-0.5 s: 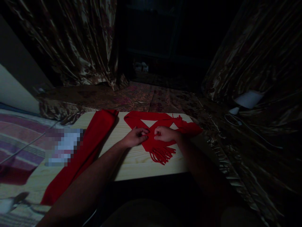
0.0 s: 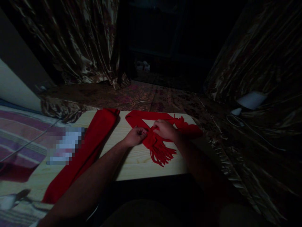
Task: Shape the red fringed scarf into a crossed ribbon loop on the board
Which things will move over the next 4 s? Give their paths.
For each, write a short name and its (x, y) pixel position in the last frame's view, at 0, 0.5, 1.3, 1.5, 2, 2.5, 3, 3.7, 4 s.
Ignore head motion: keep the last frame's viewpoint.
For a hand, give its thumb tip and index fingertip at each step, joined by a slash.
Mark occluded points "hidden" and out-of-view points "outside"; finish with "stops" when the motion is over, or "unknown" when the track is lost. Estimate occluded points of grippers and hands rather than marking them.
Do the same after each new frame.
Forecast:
red fringed scarf: (151, 134) (155, 132) (156, 132) (156, 132) (157, 132) (158, 132) (159, 132) (156, 134) (156, 132)
left hand: (148, 134)/(146, 136) (148, 133)/(148, 134) (145, 128)/(145, 130) (146, 129)/(146, 128) (152, 141)/(152, 129) (152, 144)/(154, 135) (151, 147)/(154, 138) (152, 143)/(152, 131) (152, 141)/(152, 130)
right hand: (155, 130)/(155, 129) (156, 148)/(156, 145) (165, 146)/(166, 143) (163, 158)/(163, 153) (164, 142)/(165, 132) (168, 133)/(171, 127) (168, 129)/(174, 127) (156, 127)/(160, 122) (160, 123)/(165, 122)

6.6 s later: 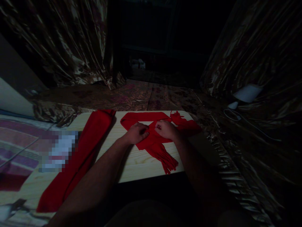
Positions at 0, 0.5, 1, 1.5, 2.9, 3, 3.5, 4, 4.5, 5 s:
left hand: (149, 133)/(149, 129) (149, 134)/(149, 130) (147, 129)/(142, 124) (144, 128)/(134, 121) (134, 125)/(130, 122) (134, 124)/(130, 122) (135, 124)/(131, 123) (135, 124)/(132, 124) (149, 132)/(149, 124) (148, 130)/(146, 124)
right hand: (157, 130)/(156, 130) (157, 128)/(157, 125) (154, 127)/(157, 121) (153, 128)/(161, 121) (155, 127)/(162, 120) (155, 127)/(162, 120) (156, 127)/(164, 121) (159, 126)/(164, 124) (151, 133)/(150, 124) (154, 130)/(155, 126)

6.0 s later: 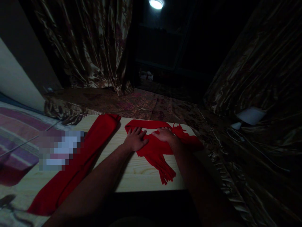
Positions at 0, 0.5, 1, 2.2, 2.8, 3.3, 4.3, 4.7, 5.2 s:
left hand: (148, 139)/(145, 130) (144, 132)/(137, 128) (140, 132)/(134, 128) (148, 141)/(151, 135) (149, 143)/(150, 134) unknown
right hand: (152, 133)/(157, 130) (155, 132)/(158, 129) (155, 134)/(159, 132) (164, 142)/(162, 136) (162, 151)/(162, 149) (162, 159)/(156, 157) (170, 159)/(169, 161) (167, 158)/(165, 157) (172, 162)/(170, 165)

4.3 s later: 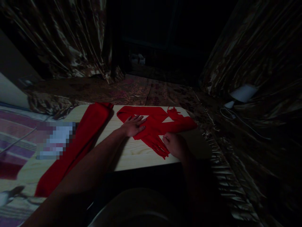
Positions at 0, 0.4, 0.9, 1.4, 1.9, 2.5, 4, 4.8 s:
right hand: (165, 139)/(164, 141) (162, 138)/(161, 138) (167, 141)/(166, 144) (157, 150)/(157, 152) (161, 145)/(156, 149) (158, 156)/(158, 159) (162, 157)/(164, 161) (156, 154)/(158, 157)

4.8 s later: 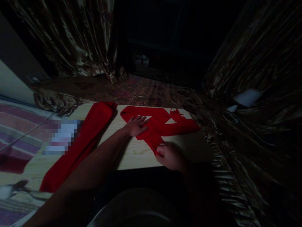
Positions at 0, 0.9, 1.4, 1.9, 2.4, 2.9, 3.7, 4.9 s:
red fringed scarf: (155, 125) (155, 125) (156, 126) (155, 126) (156, 125) (155, 126) (156, 126) (156, 132)
right hand: (158, 155)/(161, 158) (155, 149)/(154, 148) (157, 146)/(156, 148) (159, 146)/(157, 147) (157, 151)/(157, 152) (161, 171)/(161, 176) (164, 135)/(161, 131) (179, 125)/(176, 125)

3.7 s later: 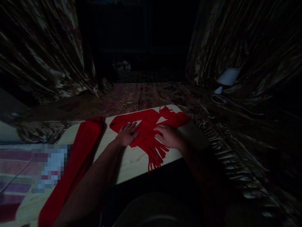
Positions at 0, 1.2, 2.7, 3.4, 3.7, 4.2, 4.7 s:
red fringed scarf: (148, 129) (149, 135) stops
left hand: (140, 132)/(139, 124) (144, 147)/(144, 136) (144, 149)/(144, 136) (145, 149)/(145, 136) (145, 149)/(144, 136) (130, 136)/(133, 133) (131, 138)/(132, 136)
right hand: (156, 136)/(153, 132) (169, 122)/(166, 122) (168, 114)/(169, 115) (169, 119)/(162, 112) (168, 118)/(163, 112) (180, 106)/(178, 104) (178, 125)/(180, 124)

